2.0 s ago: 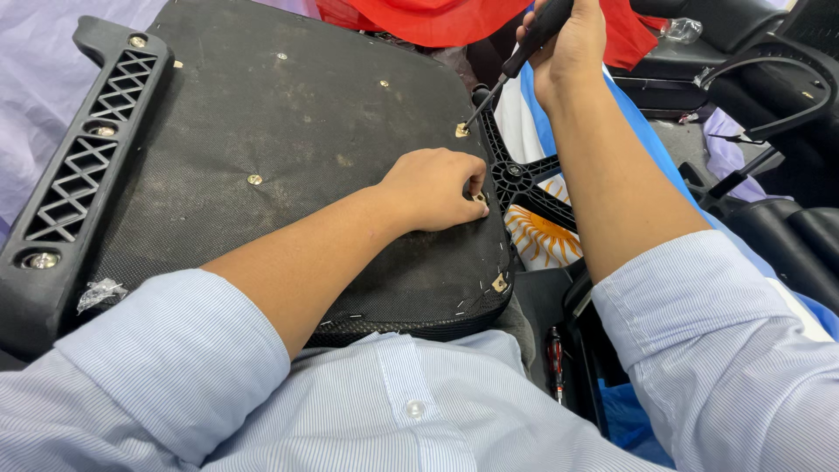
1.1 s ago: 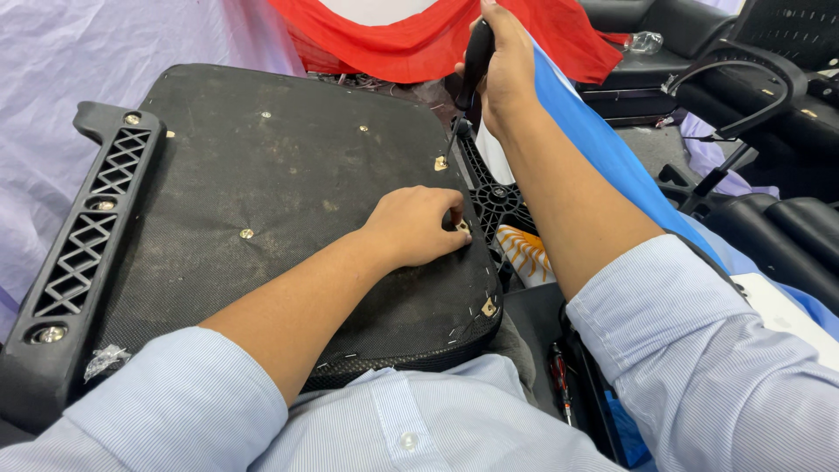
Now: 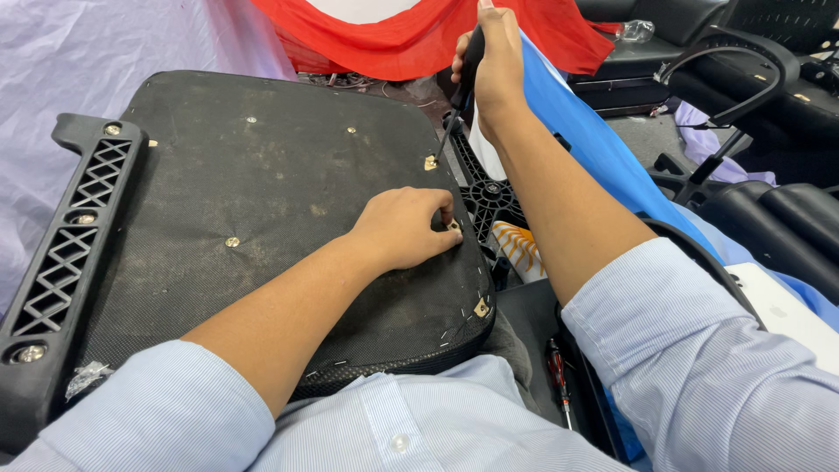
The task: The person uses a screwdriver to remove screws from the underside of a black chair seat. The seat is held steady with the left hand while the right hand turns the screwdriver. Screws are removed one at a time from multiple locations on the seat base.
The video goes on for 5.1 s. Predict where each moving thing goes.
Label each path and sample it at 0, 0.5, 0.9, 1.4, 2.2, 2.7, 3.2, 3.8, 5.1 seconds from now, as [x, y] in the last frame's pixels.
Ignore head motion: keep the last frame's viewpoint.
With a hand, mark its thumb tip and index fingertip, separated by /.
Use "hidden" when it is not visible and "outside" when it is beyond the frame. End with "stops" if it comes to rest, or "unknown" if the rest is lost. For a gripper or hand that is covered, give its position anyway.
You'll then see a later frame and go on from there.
black-handled screwdriver: [465, 81] [473, 83] [472, 86] [467, 80] [472, 74] [479, 64] [507, 78] [497, 74] [482, 66]
left hand: [456, 238]/[442, 224] [456, 242]/[440, 226] [458, 241]/[441, 225] [458, 240]/[445, 224] [469, 237]/[456, 222] [472, 228]/[456, 212] [467, 228]/[450, 218] stops
right hand: [487, 4]/[478, 31] [505, 13]/[487, 17] [500, 17]/[483, 39] [490, 2]/[479, 21] outside/[479, 16] outside outside/[531, 24] outside/[509, 20] outside/[493, 6]

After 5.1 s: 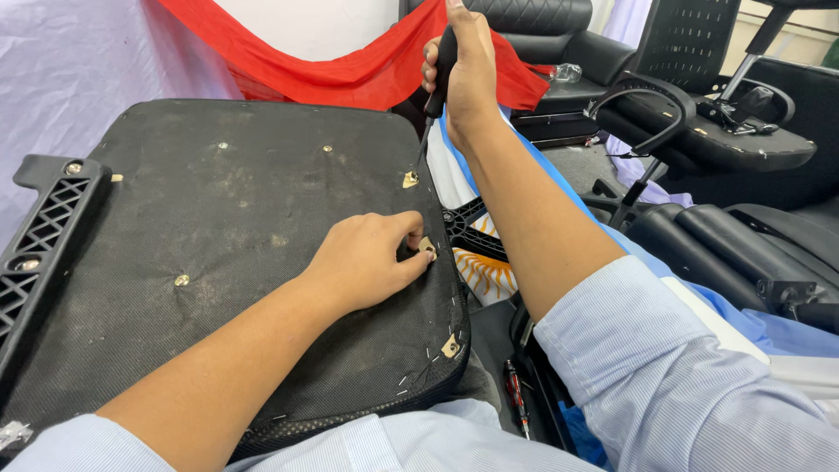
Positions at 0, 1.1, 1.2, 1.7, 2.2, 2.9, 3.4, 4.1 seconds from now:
black-handled screwdriver: [439, 89] [434, 90] [432, 88] [428, 88] [422, 88] [430, 87] [436, 85] [429, 85]
left hand: [424, 259]/[411, 244] [410, 244]/[392, 239] [409, 244]/[390, 239] [408, 240]/[386, 239] [395, 227]/[372, 234] stops
right hand: [456, 3]/[448, 31] [462, 6]/[426, 33] [460, 4]/[426, 31] [450, 3]/[425, 28] [443, 4]/[417, 29] [450, 0]/[429, 37] [464, 2]/[444, 27] outside/[425, 22]

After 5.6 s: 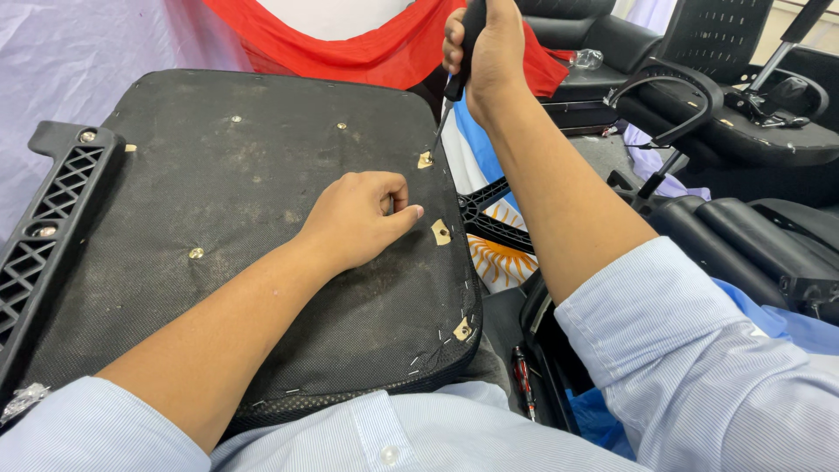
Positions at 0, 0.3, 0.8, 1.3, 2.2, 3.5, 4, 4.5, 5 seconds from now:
left hand: [417, 215]/[392, 220] [417, 215]/[392, 221] [416, 215]/[391, 221] [418, 215]/[393, 221] [417, 219]/[393, 222] [392, 204]/[371, 212] [387, 205]/[359, 214] stops
right hand: outside/[465, 21] outside/[459, 10] outside/[467, 9] outside/[476, 20] outside outside/[471, 15] outside/[464, 15] stops

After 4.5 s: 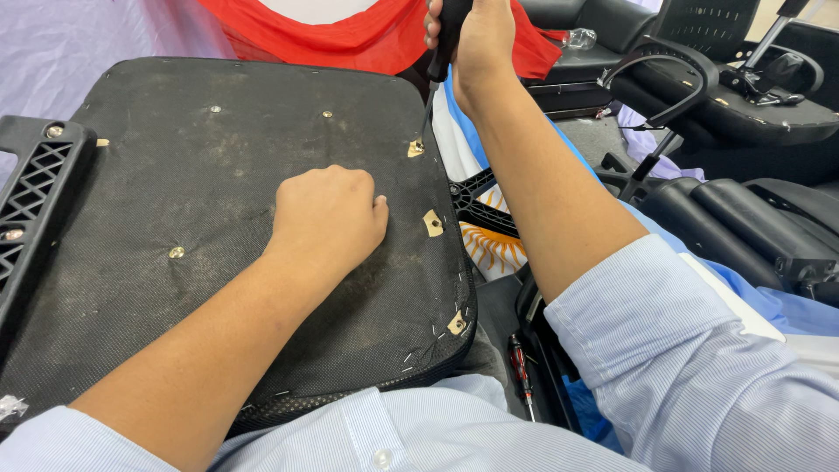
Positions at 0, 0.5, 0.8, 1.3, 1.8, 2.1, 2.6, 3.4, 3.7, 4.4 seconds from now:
left hand: [380, 202]/[351, 213] [380, 198]/[349, 206] [377, 198]/[348, 209] [370, 197]/[350, 199] [344, 179]/[348, 187] [349, 177]/[356, 179] [347, 172]/[354, 178] [348, 181]/[353, 191] [350, 183]/[353, 194] [356, 187]/[357, 192]
right hand: outside outside outside outside outside/[463, 4] outside/[431, 6] outside/[432, 3] outside/[440, 6] outside outside/[455, 7]

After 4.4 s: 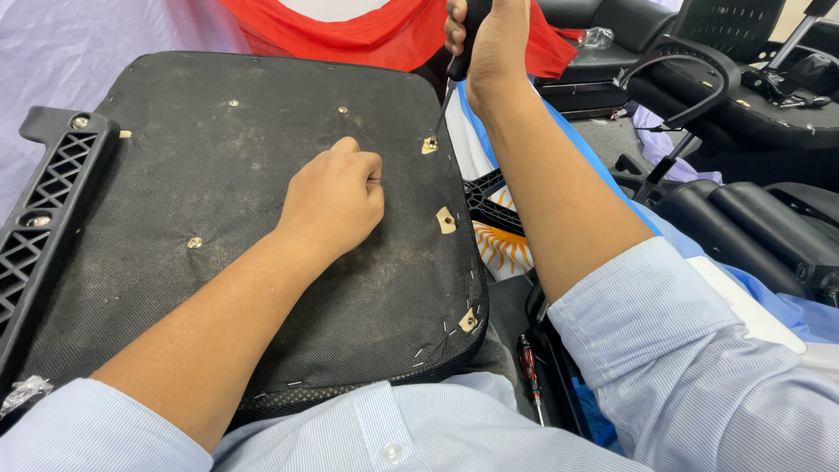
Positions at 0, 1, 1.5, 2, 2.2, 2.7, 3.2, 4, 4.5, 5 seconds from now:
right hand: outside/[472, 4] outside outside outside/[475, 8] outside/[476, 9] outside/[472, 12] outside/[476, 11] outside/[477, 14] outside/[462, 20] outside/[465, 16]

